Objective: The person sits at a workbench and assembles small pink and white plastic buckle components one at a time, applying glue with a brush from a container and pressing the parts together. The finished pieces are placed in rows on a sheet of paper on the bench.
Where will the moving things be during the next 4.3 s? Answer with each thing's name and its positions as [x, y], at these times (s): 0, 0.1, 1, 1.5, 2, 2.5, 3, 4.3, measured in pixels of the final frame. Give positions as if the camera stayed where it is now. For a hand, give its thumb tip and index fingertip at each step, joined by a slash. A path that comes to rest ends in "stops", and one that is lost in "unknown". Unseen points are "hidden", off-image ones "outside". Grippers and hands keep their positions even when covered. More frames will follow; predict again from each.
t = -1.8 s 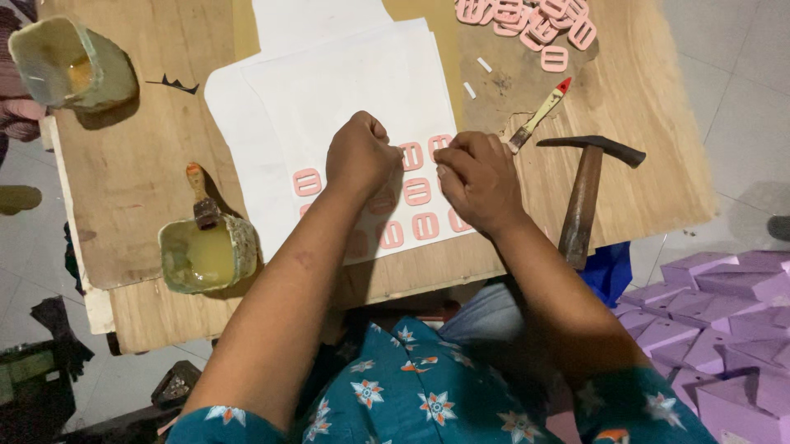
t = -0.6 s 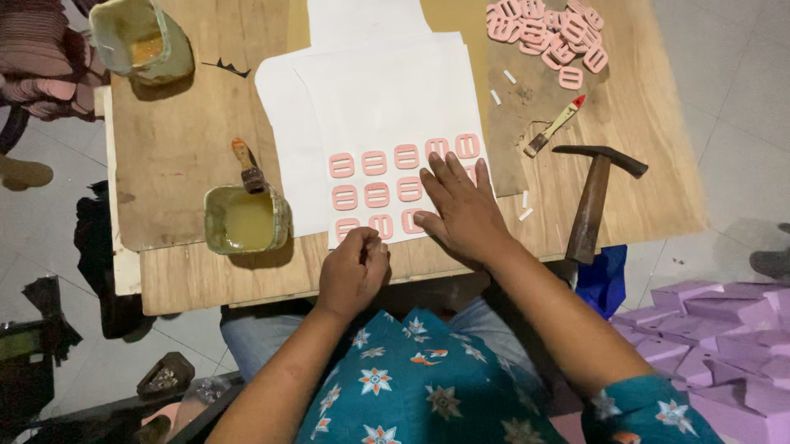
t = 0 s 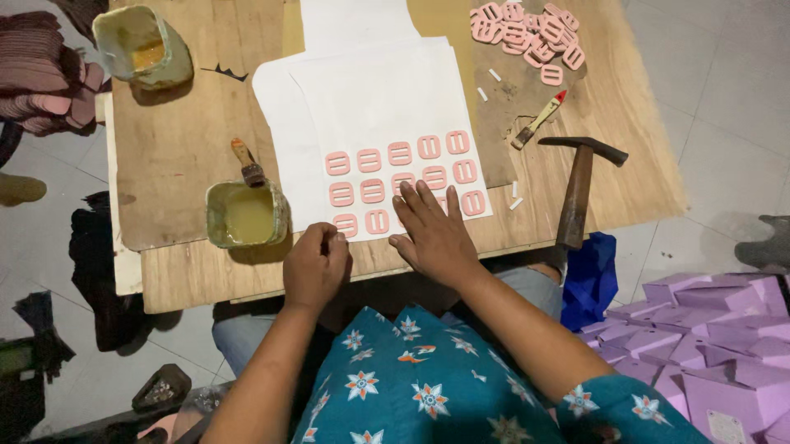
right hand: [392, 240]/[397, 198] [392, 241]/[397, 200] [401, 213]/[402, 190] [387, 189]/[390, 168] [434, 216]/[432, 208] [474, 230]/[485, 208] [445, 234]/[445, 211] [388, 231]/[395, 198]

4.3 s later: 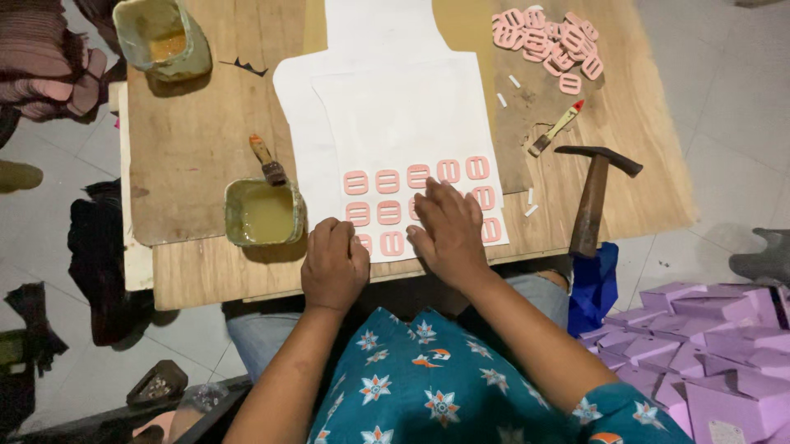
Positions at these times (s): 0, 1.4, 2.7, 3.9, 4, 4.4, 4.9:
small bunch of pink and white buckles: [570, 84] [598, 59] [576, 38] [526, 165] [528, 171] [535, 176] [535, 176]
right hand: [411, 233]/[419, 201] [614, 45]/[607, 30] [576, 41]/[581, 47] [530, 171]/[544, 171] [535, 180]/[548, 177] [578, 181]/[584, 154] [521, 215]/[536, 190]

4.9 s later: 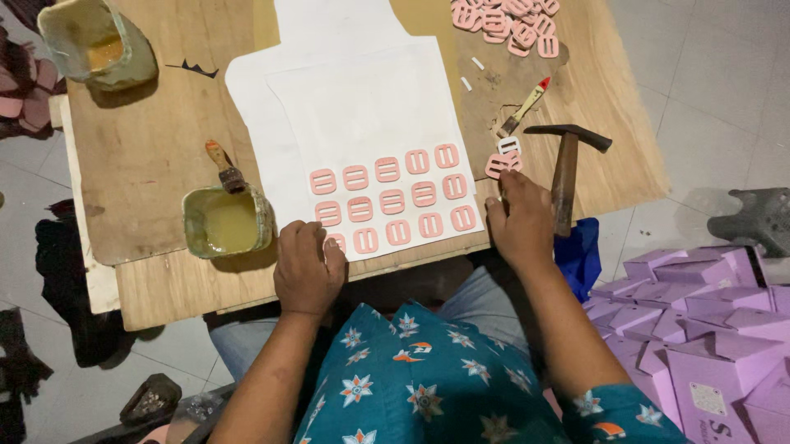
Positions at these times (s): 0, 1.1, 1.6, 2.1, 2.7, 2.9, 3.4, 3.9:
right hand: [491, 203]/[504, 175] [386, 256]/[394, 208] [347, 274]/[340, 236] [372, 227]/[381, 186] [487, 198]/[496, 188] [500, 209]/[510, 205] [507, 187]/[515, 175] [528, 66]/[535, 48]

